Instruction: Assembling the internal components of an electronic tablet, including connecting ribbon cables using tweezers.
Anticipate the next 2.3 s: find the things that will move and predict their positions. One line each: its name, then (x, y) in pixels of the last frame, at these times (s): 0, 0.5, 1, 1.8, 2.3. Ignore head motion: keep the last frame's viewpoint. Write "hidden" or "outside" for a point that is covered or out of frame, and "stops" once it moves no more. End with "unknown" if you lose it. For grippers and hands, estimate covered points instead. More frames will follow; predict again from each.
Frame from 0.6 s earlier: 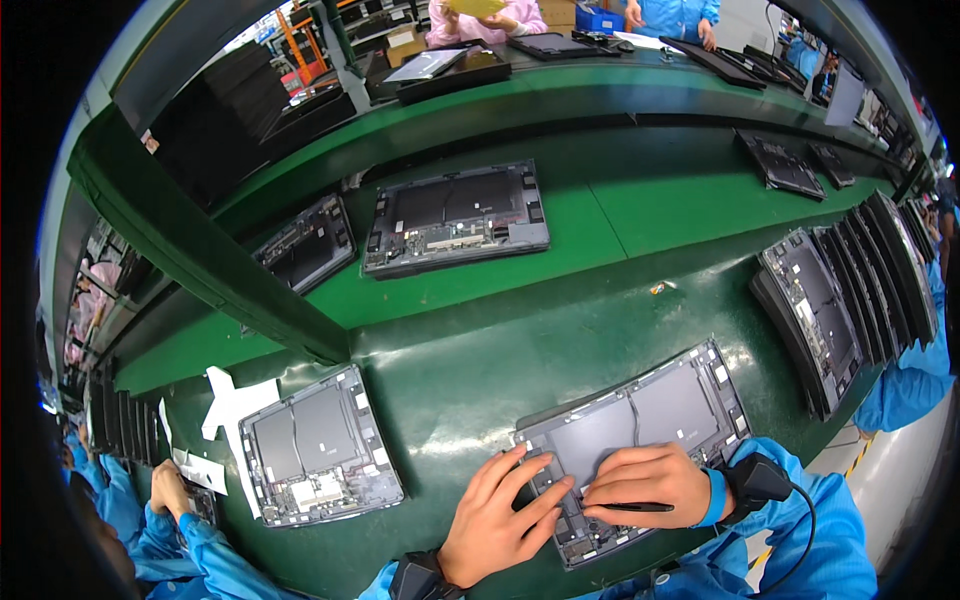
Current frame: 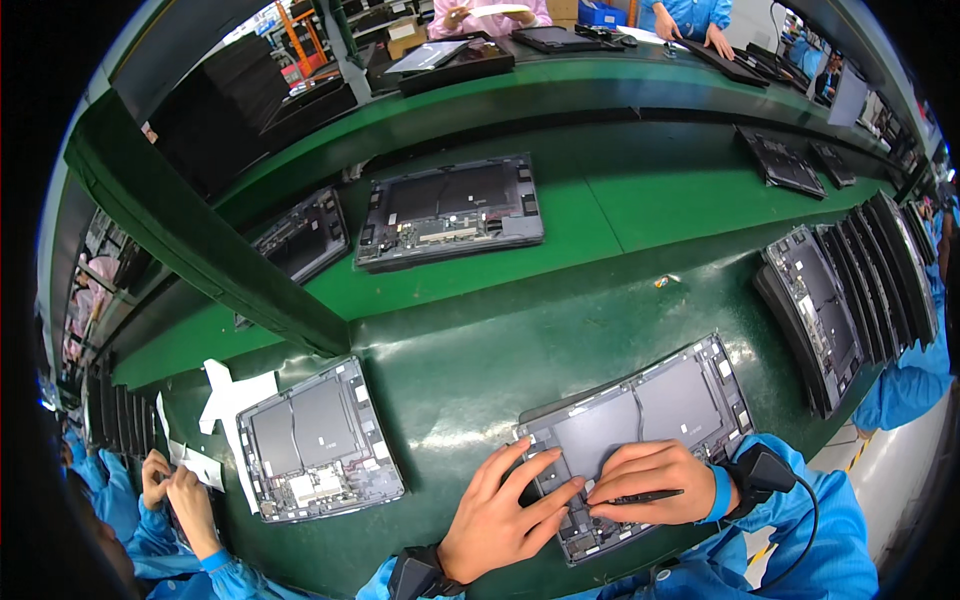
black tweezers: (643, 499) (652, 495) (663, 489) (683, 479) (686, 482)

